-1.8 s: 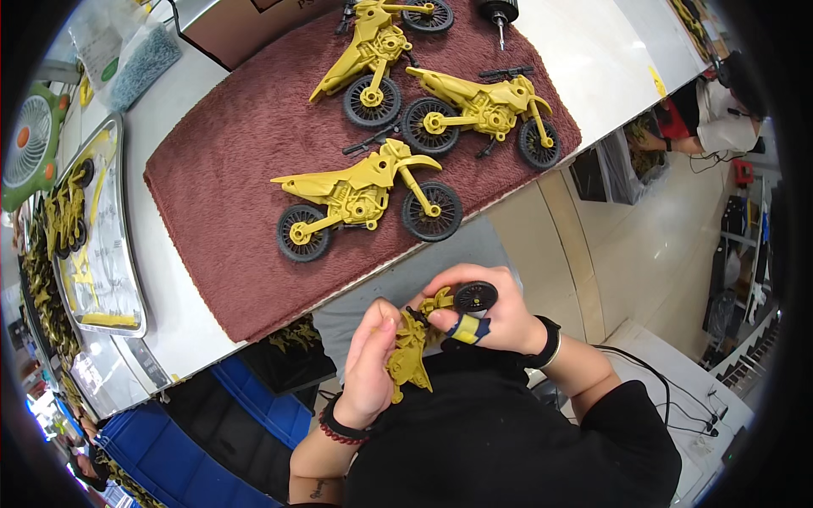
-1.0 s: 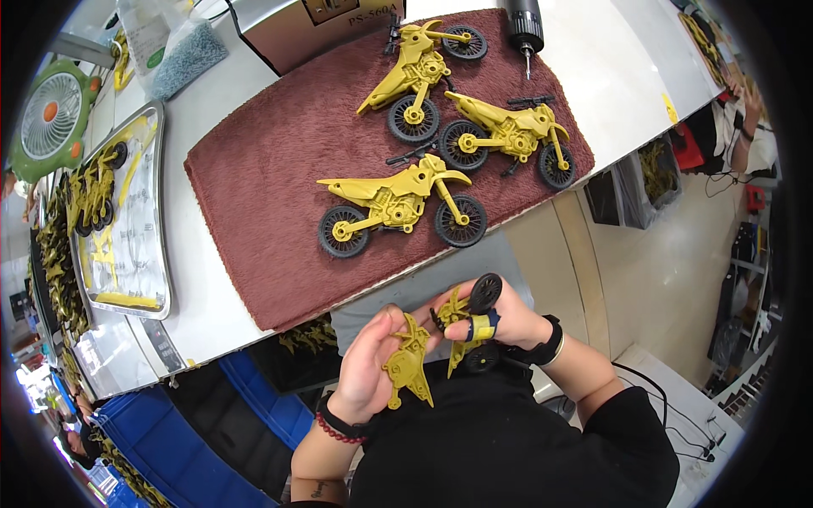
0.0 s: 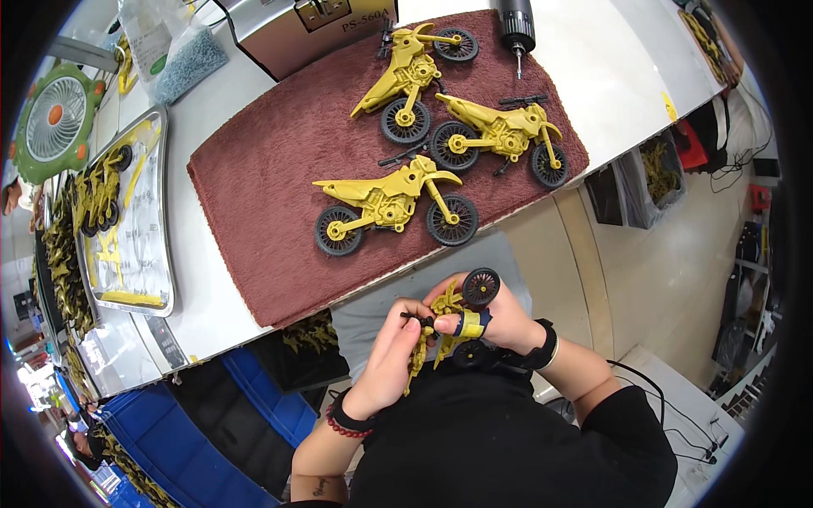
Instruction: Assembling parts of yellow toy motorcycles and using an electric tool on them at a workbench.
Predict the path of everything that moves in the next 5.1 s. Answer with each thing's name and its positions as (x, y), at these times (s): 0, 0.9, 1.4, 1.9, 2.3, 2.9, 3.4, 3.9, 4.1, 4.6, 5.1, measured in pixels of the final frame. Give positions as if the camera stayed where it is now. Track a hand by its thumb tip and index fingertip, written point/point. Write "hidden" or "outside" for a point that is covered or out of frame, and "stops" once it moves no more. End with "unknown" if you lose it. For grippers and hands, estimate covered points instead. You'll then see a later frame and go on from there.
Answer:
partly assembled yellow toy motorcycle: (452, 317) (460, 266) (468, 253) (471, 254) (470, 251) (464, 246) (471, 245) (477, 248) (476, 262) (483, 277) hidden
yellow motorcycle body half shell: (417, 356) hidden hidden hidden (589, 326) (417, 292) (486, 263) (630, 118) (627, 123) (622, 146) (638, 155)
left hand: (413, 316)/(429, 317) (421, 293)/(420, 291) (409, 477)/(419, 433) (392, 491)/(392, 462) (392, 507)/(384, 482) (394, 305)/(371, 295) (388, 320)/(359, 315) (587, 184)/(576, 156) (595, 196)/(591, 173) (602, 231)/(586, 190) (609, 257)/(594, 206)
right hand: (437, 328)/(428, 303) (442, 266)/(436, 253) (457, 239)/(450, 236) (459, 240)/(455, 236) (456, 236)/(454, 234) (453, 228)/(449, 227) (459, 230)/(452, 227) (467, 225)/(463, 220) (469, 230)/(464, 220) (476, 225)/(470, 219) (483, 227)/(477, 224)

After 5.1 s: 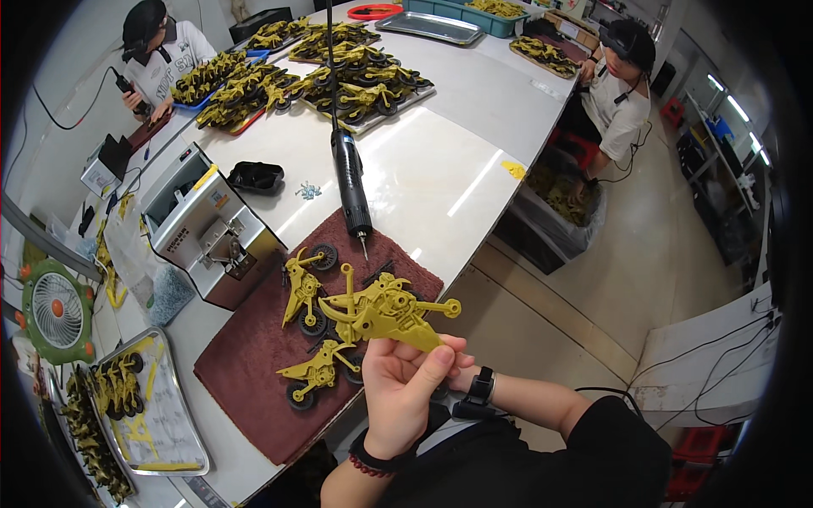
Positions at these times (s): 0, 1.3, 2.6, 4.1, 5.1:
partly assembled yellow toy motorcycle: hidden (414, 379) (517, 316) (505, 332) (494, 337)
yellow motorcycle body half shell: (385, 312) (420, 312) (432, 177) stops
left hand: (442, 350)/(425, 325) (436, 333)/(434, 311) (511, 286)/(488, 236) (486, 317)/(479, 315) (469, 327)/(463, 326)
right hand: (413, 354)/(409, 353) (399, 354)/(396, 350) (511, 297)/(511, 289) (533, 305)/(500, 300) (511, 329)/(488, 311)

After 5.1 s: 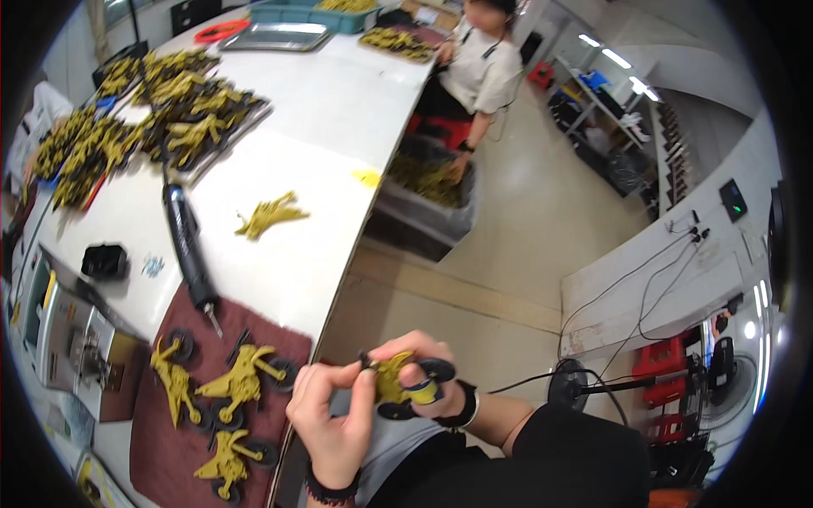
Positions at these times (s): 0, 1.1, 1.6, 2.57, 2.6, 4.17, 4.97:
partly assembled yellow toy motorcycle: (395, 381) (398, 392) (395, 393) (372, 369) (370, 366) (315, 371) (325, 368)
yellow motorcycle body half shell: (271, 216) (271, 216) (271, 216) (271, 216) (271, 216) (401, 84) (406, 65)
left hand: (363, 375)/(356, 376) (369, 386)/(363, 383) (372, 391)/(355, 390) (376, 394)/(361, 372) (373, 394)/(360, 373) (325, 399)/(325, 385) (331, 404)/(329, 387)
right hand: (409, 374)/(379, 352) (403, 378)/(374, 354) (396, 375)/(369, 361) (380, 325)/(354, 324) (385, 324)/(355, 323) (391, 110)/(397, 99) (392, 161)/(396, 147)

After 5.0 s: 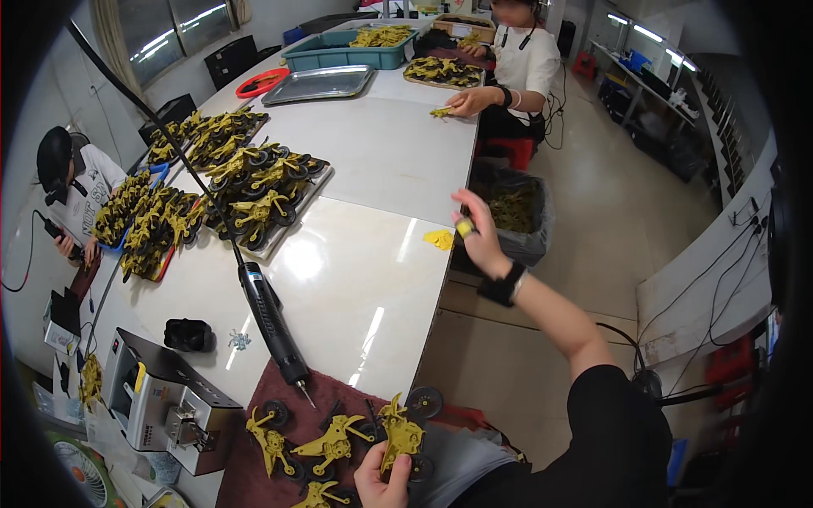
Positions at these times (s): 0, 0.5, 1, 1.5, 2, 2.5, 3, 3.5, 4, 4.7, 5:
partly assembled yellow toy motorcycle: (401, 433) (410, 441) (402, 451) (399, 355) (362, 302) (357, 307) stops
left hand: (407, 458)/(406, 443) (417, 466)/(415, 453) (411, 477)/(408, 464) (412, 478)/(390, 445) (411, 471)/(393, 442) (429, 494)/(405, 458) (436, 480)/(424, 449) (442, 478)/(434, 453) (440, 481)/(435, 464) (441, 487)/(437, 473) (437, 502)/(431, 486)
right hand: (450, 216)/(452, 199) (445, 400)/(417, 377) (402, 431)/(385, 418) (410, 324)/(397, 319) (382, 294)/(384, 265) (453, 500)/(368, 503) outside outside outside outside outside

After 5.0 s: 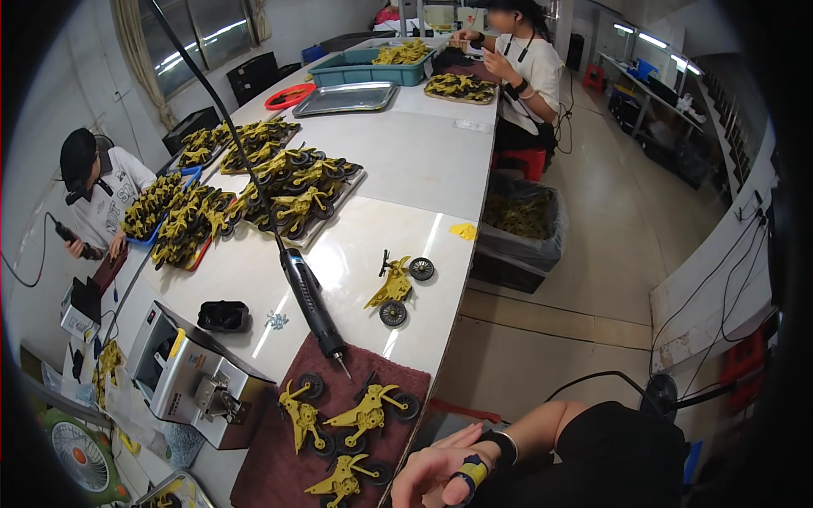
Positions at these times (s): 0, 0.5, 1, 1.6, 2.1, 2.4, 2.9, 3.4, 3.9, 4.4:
left hand: (463, 483)/(458, 465) (471, 480)/(460, 451) (462, 477)/(454, 444) (444, 468)/(447, 438) (435, 468)/(434, 434) (429, 472)/(425, 446) (444, 475)/(442, 441) (453, 479)/(440, 446) (461, 483)/(433, 438) (486, 476)/(481, 446)
right hand: (458, 505)/outside outside outside outside (483, 505)/outside (473, 507)/outside unknown

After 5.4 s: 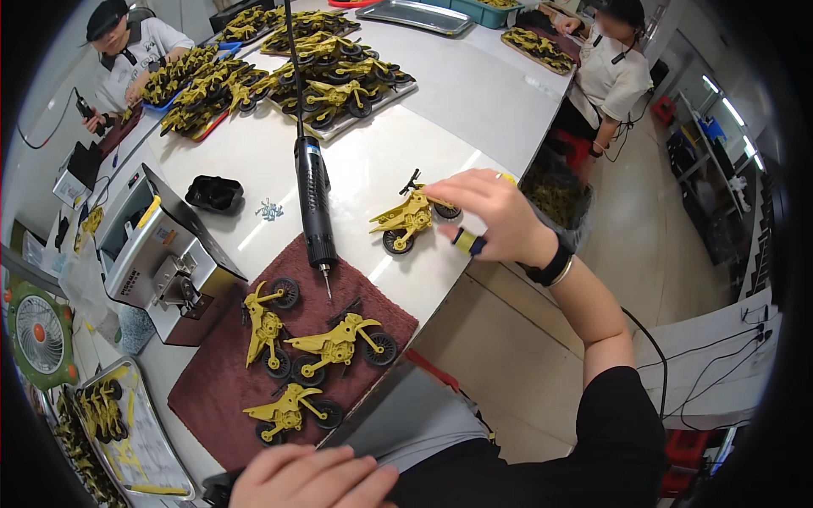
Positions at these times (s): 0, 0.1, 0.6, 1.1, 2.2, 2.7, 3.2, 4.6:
partly assembled yellow toy motorcycle: (410, 217) (410, 217) (421, 222) (419, 221) (408, 209) (430, 295) (332, 494) (300, 442)
yellow motorcycle body half shell: (409, 213) (409, 213) (419, 221) (416, 221) (403, 210) (412, 297) (330, 499) (319, 446)
left hand: (380, 503)/(393, 475) (380, 457)/(396, 417) (422, 253)/(397, 195) (420, 257)/(392, 214) (406, 243)/(390, 232) (439, 368)/(420, 315) outside/(354, 493) (307, 459)/(330, 417)
right hand: (445, 229)/(429, 193) (456, 213)/(441, 176) (442, 209)/(437, 197) (447, 209)/(437, 193) (440, 202)/(438, 186) (485, 262)/(461, 222) (339, 484)/(323, 469) (351, 466)/(355, 452)

